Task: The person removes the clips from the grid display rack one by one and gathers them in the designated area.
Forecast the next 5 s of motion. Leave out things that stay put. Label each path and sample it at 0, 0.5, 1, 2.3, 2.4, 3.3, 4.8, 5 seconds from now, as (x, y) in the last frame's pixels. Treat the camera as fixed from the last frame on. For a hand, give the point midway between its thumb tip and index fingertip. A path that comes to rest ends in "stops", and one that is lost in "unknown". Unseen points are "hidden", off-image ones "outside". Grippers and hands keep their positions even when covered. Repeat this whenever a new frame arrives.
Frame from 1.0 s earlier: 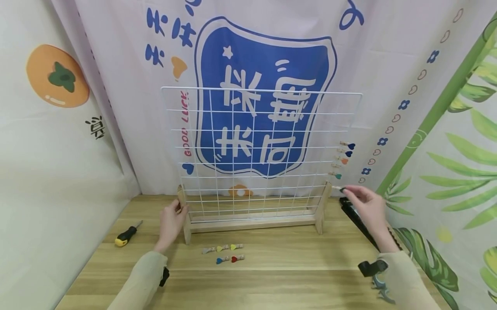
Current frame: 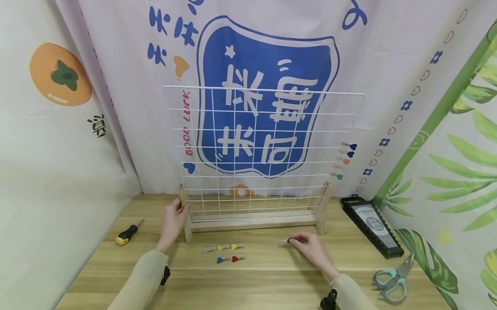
navy heart clothespin: (349, 146) (349, 146) (349, 146) (349, 145) (350, 145) (351, 145) (308, 222) (304, 231)
right hand: (283, 239) (280, 241) (279, 241) (350, 146) (349, 145) (350, 145) (307, 222) (301, 230)

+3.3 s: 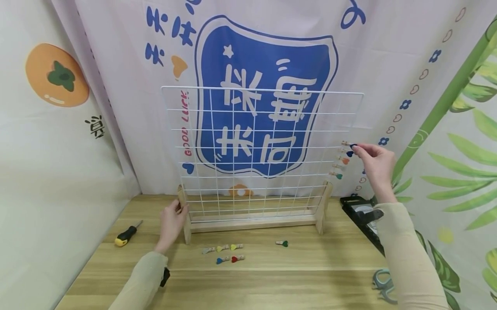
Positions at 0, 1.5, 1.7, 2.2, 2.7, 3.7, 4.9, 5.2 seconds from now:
navy heart clothespin: (350, 145) (308, 222) (303, 231) (297, 242) stops
right hand: (349, 145) (306, 222) (301, 230) (294, 239) (293, 242) (341, 166) (343, 155) (346, 154)

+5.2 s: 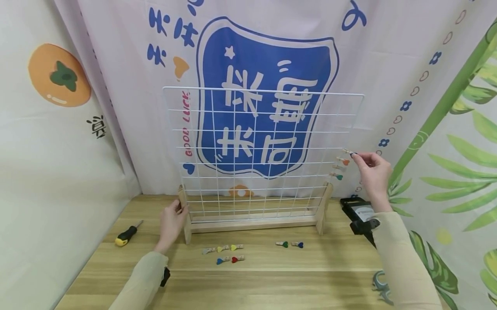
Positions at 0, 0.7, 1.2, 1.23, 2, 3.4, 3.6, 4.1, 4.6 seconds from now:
blue heart clothespin: (349, 153) (340, 186) (318, 227) (317, 229) (311, 245) stops
right hand: (346, 155) (338, 189) (316, 227) (315, 229) (309, 242) (341, 167) (339, 162) stops

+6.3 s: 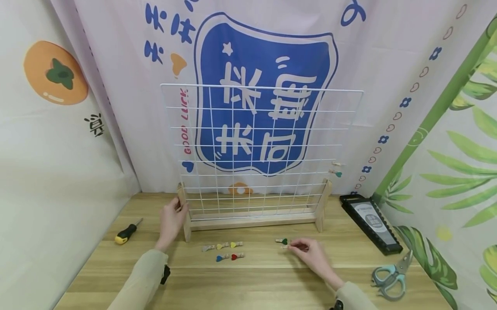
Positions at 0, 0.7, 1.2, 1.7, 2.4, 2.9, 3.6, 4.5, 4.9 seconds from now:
pale blue heart clothespin: (339, 165) (339, 165) (339, 165) (339, 165) (339, 165) (339, 165) (341, 170) (307, 233) (300, 250)
right hand: (281, 245) (277, 250) (281, 245) (319, 189) (339, 166) (336, 166) (339, 173) (304, 234) (297, 248)

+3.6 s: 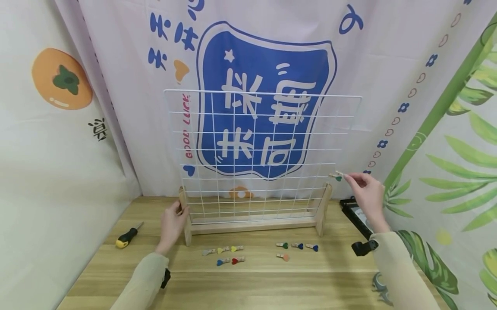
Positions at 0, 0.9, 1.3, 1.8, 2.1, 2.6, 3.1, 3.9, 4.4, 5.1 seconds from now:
pale blue heart clothespin: (341, 174) (307, 237) (300, 254) stops
teal heart clothespin: (335, 177) (335, 177) (335, 177) (335, 177) (335, 177) (335, 177) (335, 177) (335, 177) (336, 176) (342, 191)
right hand: (339, 176) (305, 237) (297, 251) (296, 255) (296, 256) (306, 237) (336, 188) (332, 177) (334, 177) (340, 194)

